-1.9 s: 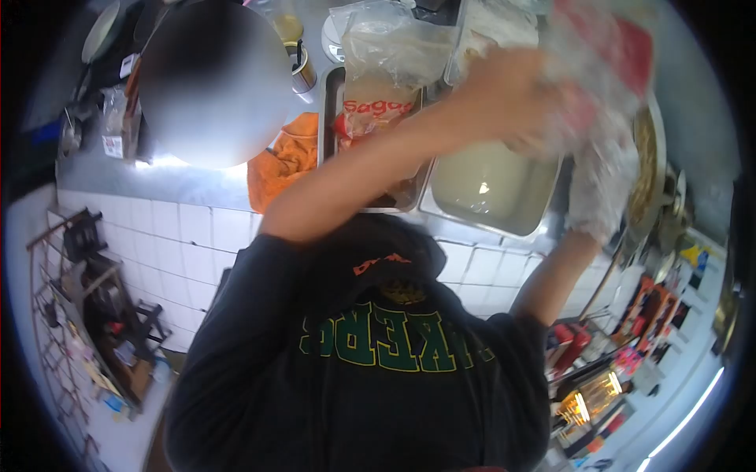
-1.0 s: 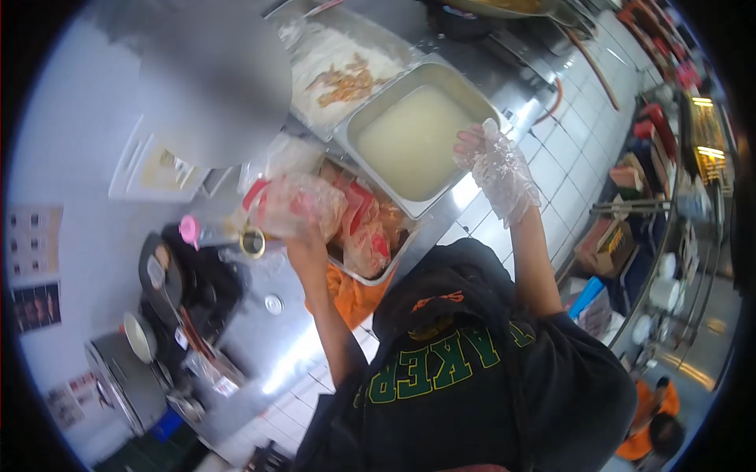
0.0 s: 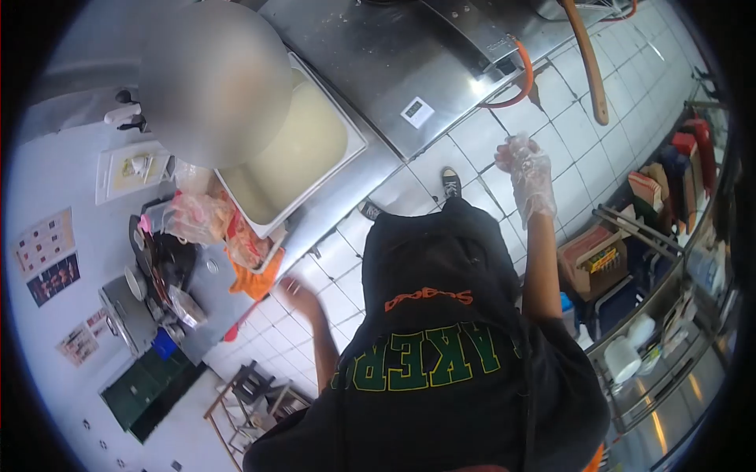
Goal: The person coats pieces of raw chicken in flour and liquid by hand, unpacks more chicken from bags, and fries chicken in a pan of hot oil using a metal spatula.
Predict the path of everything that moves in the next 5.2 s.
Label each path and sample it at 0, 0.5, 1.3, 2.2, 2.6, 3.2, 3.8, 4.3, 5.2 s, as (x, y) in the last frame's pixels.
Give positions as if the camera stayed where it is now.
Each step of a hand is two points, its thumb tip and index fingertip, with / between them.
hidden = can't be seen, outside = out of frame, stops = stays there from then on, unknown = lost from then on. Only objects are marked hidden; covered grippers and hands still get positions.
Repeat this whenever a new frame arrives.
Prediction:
pink raw chicken wing: hidden hidden hidden hidden hidden hidden hidden (225, 86) (227, 63)
left hand: (295, 281)/(287, 276) (439, 138)/(416, 118) (436, 142)/(417, 117) (442, 143)/(416, 119) (442, 148)/(410, 125) (435, 142)/(403, 124) (208, 289)/(217, 277) (222, 253)/(226, 257) (228, 250)/(230, 255)
right hand: (515, 137)/(508, 142) (514, 130)/(510, 135) (481, 126)/(485, 138) (474, 129)/(473, 137) (473, 131)/(475, 140) (476, 136)/(479, 141) (249, 94)/(265, 94) (229, 82)/(235, 70) (234, 59)/(237, 53)

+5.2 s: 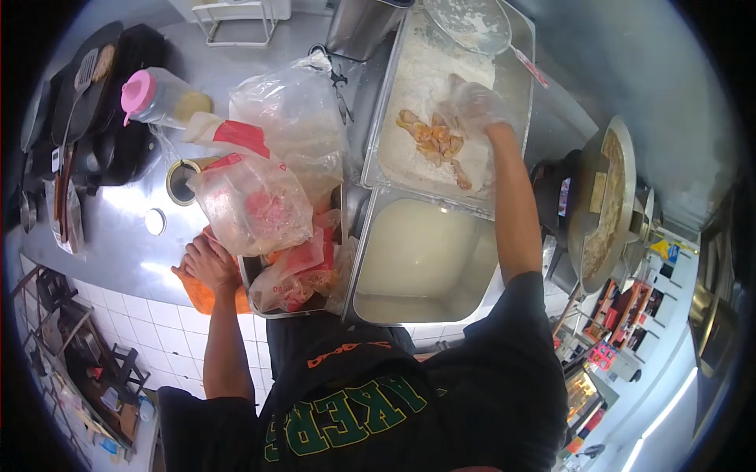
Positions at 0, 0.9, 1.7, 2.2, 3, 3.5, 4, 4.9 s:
right hand: (464, 97)/(467, 93) (470, 120)/(476, 112) (501, 104)/(503, 102) (468, 132)/(466, 129) (457, 167)/(464, 165) (461, 178)/(461, 177) (478, 172)/(475, 168) (466, 148)/(464, 138)

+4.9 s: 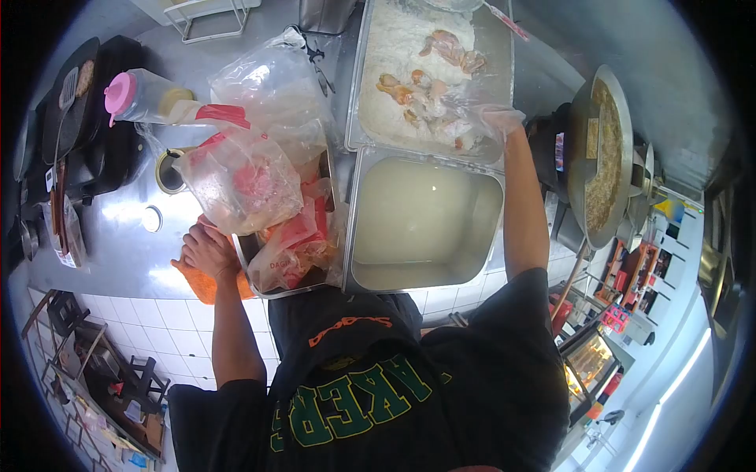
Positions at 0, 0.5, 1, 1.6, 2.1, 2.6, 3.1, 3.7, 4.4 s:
orange marinated chicken piece: (391, 86) (391, 86) (391, 86) (391, 86) (386, 83) (408, 35) (378, 63) stops
right hand: (451, 105)/(448, 96) (477, 65)/(480, 59) (475, 58)/(483, 60) (429, 95)/(432, 94) (400, 87)/(398, 84) (417, 59)/(412, 47) (409, 90)/(410, 89) (443, 79)/(436, 73) (437, 113)/(430, 108)

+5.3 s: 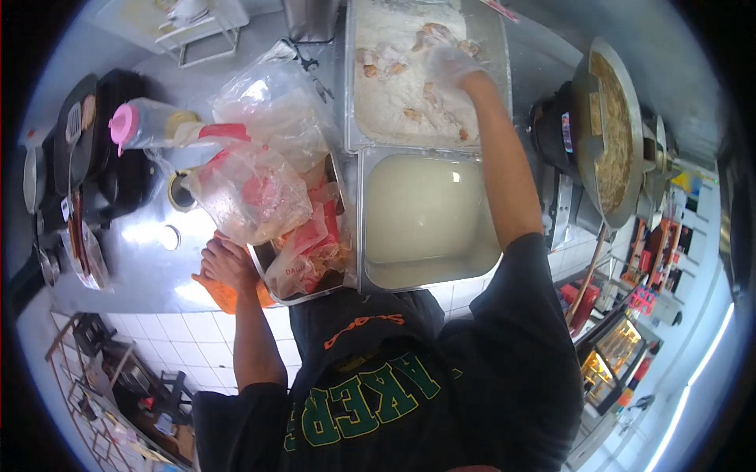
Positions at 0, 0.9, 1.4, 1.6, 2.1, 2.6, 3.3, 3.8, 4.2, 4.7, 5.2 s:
orange marinated chicken piece: (369, 64) (369, 64) (369, 64) (369, 64) (369, 64) (369, 64) (369, 64) (369, 64) (369, 64) (370, 61) (396, 88)
right hand: (438, 71)/(434, 70) (466, 102)/(466, 100) (473, 104)/(471, 100) (468, 99)/(466, 94) (466, 103)/(464, 97) (473, 115)/(472, 109) (463, 49)/(450, 40) (440, 82)/(438, 65) (401, 66)/(400, 64) (382, 70)/(387, 65) (447, 97)/(448, 93)

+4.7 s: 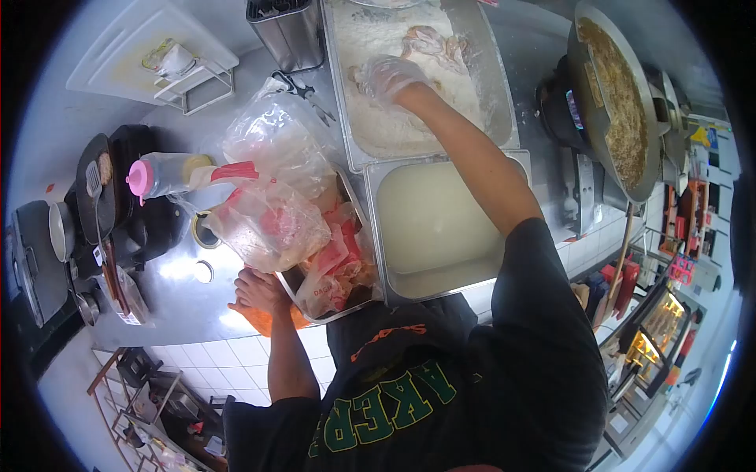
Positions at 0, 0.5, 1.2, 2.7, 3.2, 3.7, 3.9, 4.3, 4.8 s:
raw chicken drumstick: hidden hidden hidden hidden hidden (478, 112) (464, 102) (470, 126) (457, 174)
orange marinated chicken piece: (360, 78) (391, 99) stops
right hand: (373, 84)/(378, 78) (443, 98)/(444, 94) (421, 78)/(415, 68) (461, 60)/(455, 51) (454, 63)/(450, 57) (474, 112)/(468, 102) (474, 110)/(470, 101) (501, 142)/(485, 128) (460, 189)/(453, 181)

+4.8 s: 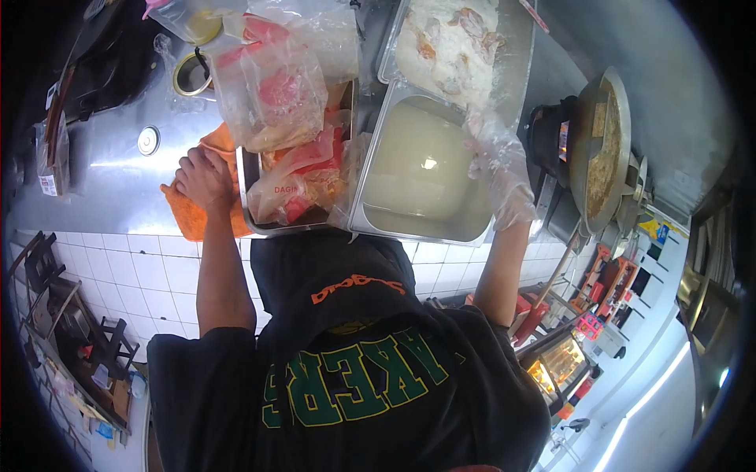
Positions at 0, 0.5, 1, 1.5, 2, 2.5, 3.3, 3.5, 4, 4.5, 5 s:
raw chicken drumstick: (476, 124) (429, 156) (427, 154) (435, 160) (447, 139) (418, 146) (420, 146) (436, 150) (433, 180) hidden hidden
left hand: (210, 150)/(200, 154) (210, 150)/(201, 155) (209, 149)/(202, 157) (211, 147)/(203, 157) (211, 147)/(202, 157) (210, 147)/(202, 156) (210, 150)/(201, 156) (210, 149)/(201, 153) (208, 150)/(200, 154) (210, 132)/(203, 129) (266, 132)/(231, 110)
right hand: (478, 134)/(471, 127) (441, 153)/(440, 149) (437, 162)/(435, 160) (459, 169)/(457, 152) (462, 163)/(457, 149) (430, 160)/(430, 147) (428, 152)/(428, 140) (455, 156)/(447, 145) (446, 184)/(447, 171) unknown

